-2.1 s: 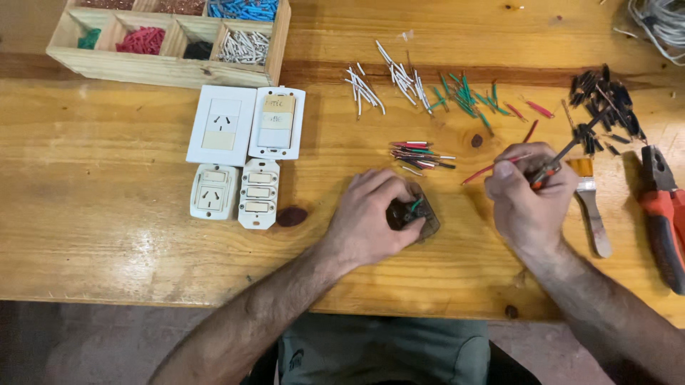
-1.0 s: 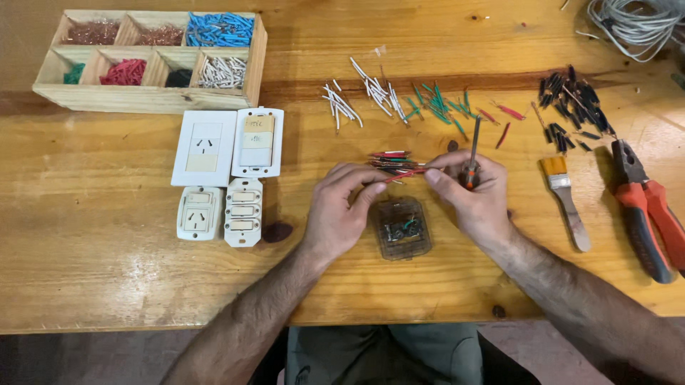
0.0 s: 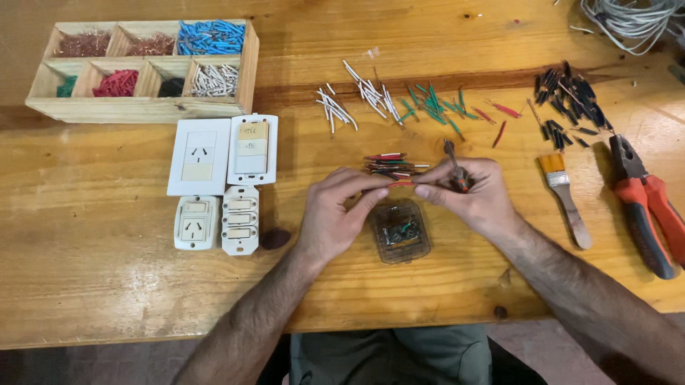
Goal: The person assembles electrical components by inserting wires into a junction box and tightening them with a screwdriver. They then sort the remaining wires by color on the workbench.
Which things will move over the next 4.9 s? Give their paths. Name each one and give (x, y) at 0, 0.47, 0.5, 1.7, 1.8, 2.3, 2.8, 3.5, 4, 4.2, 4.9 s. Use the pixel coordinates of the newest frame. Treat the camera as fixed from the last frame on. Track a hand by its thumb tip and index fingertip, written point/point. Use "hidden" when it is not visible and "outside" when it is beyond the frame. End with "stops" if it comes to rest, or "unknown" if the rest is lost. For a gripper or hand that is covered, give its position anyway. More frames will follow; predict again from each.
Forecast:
orange-handled screwdriver: (456, 169) (449, 172) (448, 173) (435, 189) (436, 189) (437, 169) (431, 165) (450, 204) (453, 218) (446, 220) (442, 218)
long red wire piece: (400, 184) (400, 191) (400, 191) (390, 192) (391, 192) (393, 176) (392, 168) stops
left hand: (387, 190)/(394, 181) (387, 199)/(393, 192) (389, 199)/(393, 191) (379, 191)/(376, 190) (380, 190)/(375, 190) (368, 177)/(372, 174) (364, 175)/(368, 171) (397, 241)/(395, 221) stops
right hand: (416, 194)/(419, 182) (417, 196)/(418, 187) (418, 196)/(418, 186) (411, 201)/(413, 196) (411, 202)/(412, 197) (421, 179)/(424, 170) (421, 173)/(424, 164) (457, 209)/(464, 215) (453, 227)/(455, 223) (447, 228)/(448, 223) (438, 229)/(456, 219)

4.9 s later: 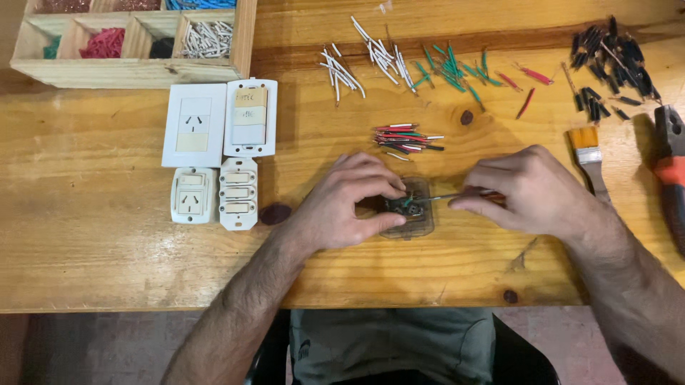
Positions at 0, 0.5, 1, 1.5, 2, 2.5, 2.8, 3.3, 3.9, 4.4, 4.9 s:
orange-handled screwdriver: (456, 196) (453, 197) (452, 194) (455, 193) (458, 192) (458, 191) (463, 179) (456, 186) (492, 137) (472, 178) (472, 178)
socket in smoky plastic housing: (408, 207) (407, 207) (404, 207) (403, 206) (401, 205) (401, 207) (403, 205) (408, 211) (416, 223) stops
green wire piece: (407, 201) (407, 201) (407, 201) (407, 201) (407, 201) (407, 201) (407, 201) (404, 206) (420, 181) (405, 185) (412, 177)
left hand: (407, 221)/(401, 199) (407, 221)/(399, 200) (404, 220)/(397, 201) (404, 220)/(395, 200) (402, 220)/(395, 200) (401, 220)/(394, 201) (403, 219)/(394, 200) (404, 218)/(401, 196) (416, 212)/(410, 186) (399, 187)/(392, 192) (398, 176)/(399, 172)
right hand: (451, 207)/(472, 197) (452, 202)/(465, 196) (451, 201)/(466, 191) (447, 202)/(462, 190) (439, 207)/(466, 187) (443, 201)/(466, 184) (461, 173)/(465, 166) (414, 202)/(412, 195) (443, 173)/(436, 165) (424, 179)/(423, 172) (426, 181)/(426, 172)

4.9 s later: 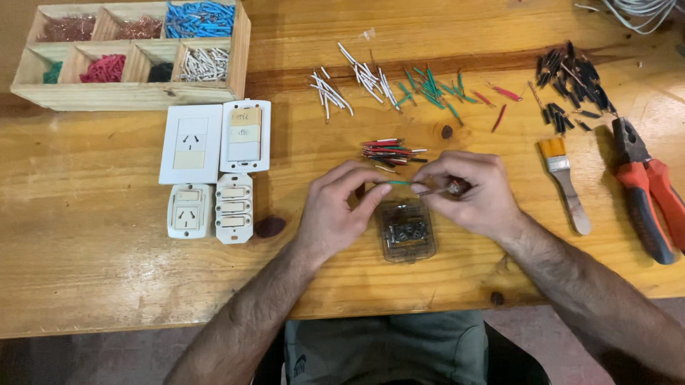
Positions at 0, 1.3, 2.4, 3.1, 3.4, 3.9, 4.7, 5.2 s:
orange-handled screwdriver: (455, 185) (459, 172) (431, 156) (440, 161) (436, 164) (466, 134) (461, 147) (461, 147)
socket in smoky plastic housing: (407, 230) (407, 230) (407, 230) (407, 230) (404, 230) (401, 227) (380, 211) (382, 187)
green wire piece: (399, 183) (399, 173) (389, 154) (390, 153) (390, 153) hidden hidden hidden
left hand: (387, 185)/(388, 182) (385, 177)/(382, 167) (367, 170)/(367, 167) (403, 236)/(398, 200) (404, 267)/(407, 211) (397, 233)/(398, 212) (363, 167)/(384, 160) (365, 162)/(371, 166)
right hand: (413, 189)/(412, 181) (416, 180)/(416, 169) (410, 155)/(410, 148) (423, 161)/(420, 151) (421, 168)/(419, 156) (470, 141)/(469, 134) (402, 230)/(383, 195) (405, 194)/(416, 136)

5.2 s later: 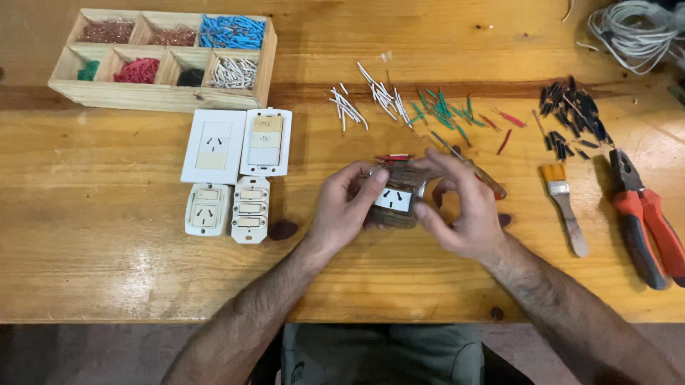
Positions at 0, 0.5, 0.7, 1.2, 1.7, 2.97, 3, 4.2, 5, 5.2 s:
socket in smoky plastic housing: (395, 197) (388, 202) (380, 207) (332, 212) (294, 213) (269, 218) stops
green wire piece: hidden hidden hidden hidden hidden hidden hidden (376, 150) (397, 162) (398, 164)
left hand: (379, 173)/(384, 177) (372, 177)/(374, 178) (366, 185)/(368, 187) (277, 242)/(252, 208) (257, 251)/(241, 218) (339, 230)/(347, 210) (346, 222)/(357, 204) (368, 157)/(367, 149) (385, 168)/(387, 161) (384, 170)/(387, 164)
right hand: (417, 205)/(430, 151) (381, 233)/(396, 168) (375, 239)/(382, 175) (338, 245)/(330, 187) (297, 246)/(287, 190) (412, 166)/(412, 158) (421, 164)/(423, 157) (420, 173)/(422, 165) (417, 185)/(417, 178) (416, 186)/(418, 183)

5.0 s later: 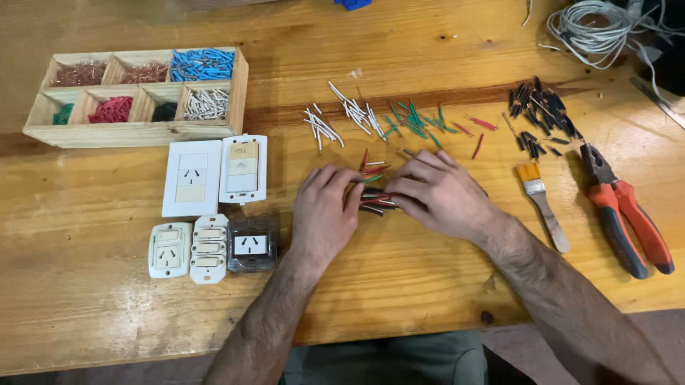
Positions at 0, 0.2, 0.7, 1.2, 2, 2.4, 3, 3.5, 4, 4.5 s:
bare copper wire piece: hidden hidden hidden (384, 187) (389, 165) (372, 150) hidden hidden (374, 158) (374, 158)
white wire piece: hidden hidden (375, 163) (375, 163) (375, 163) (375, 163) (369, 167) (378, 168) (396, 165) (394, 165)
short red wire pieces: (374, 167) (374, 167) (374, 167) (374, 167) (374, 167) (373, 168) (372, 173) (367, 174) (351, 172) (352, 171)
left hand: (360, 186)/(362, 179) (360, 188)/(363, 181) (369, 193)/(374, 183) (370, 194)/(372, 187) (366, 191)/(365, 185) (369, 169)/(362, 159) (363, 174)/(360, 163) (373, 177)/(370, 170) (341, 176)/(335, 170) (346, 185)/(346, 172)
right hand: (393, 199)/(393, 192) (392, 201)/(395, 197) (395, 193)/(397, 189) (400, 185)/(396, 181) (407, 165)/(408, 159) (396, 158)/(396, 153) (384, 169)/(386, 162) (393, 169)/(393, 161) (406, 167)/(406, 159) (403, 164)/(404, 161)

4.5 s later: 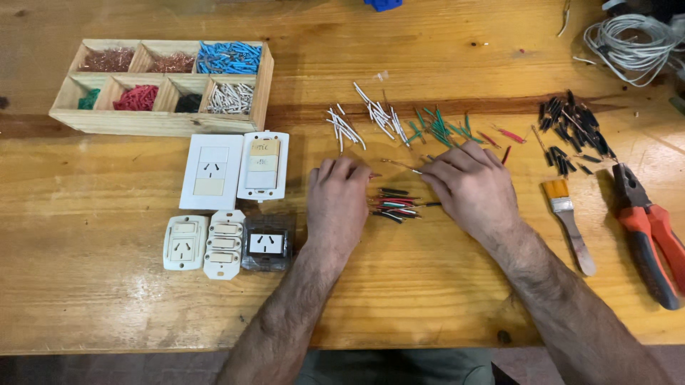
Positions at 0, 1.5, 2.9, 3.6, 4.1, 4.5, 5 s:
short red wire pieces: (374, 175) hidden hidden hidden hidden hidden (353, 177)
red wire piece: hidden (403, 202) (399, 182) (402, 184) (400, 182) (404, 190) (404, 200)
left hand: (365, 189)/(367, 175) (393, 203)/(395, 197) (389, 186)/(388, 180) (389, 187)/(387, 181) (388, 188)/(390, 179) (387, 197)/(399, 185) (395, 211)/(401, 197)
right hand: (426, 172)/(428, 169) (415, 201)/(422, 200) (410, 208)/(413, 204) (411, 215)/(420, 207) (410, 215)/(421, 209) (412, 215)/(418, 206) (411, 216)/(426, 208)

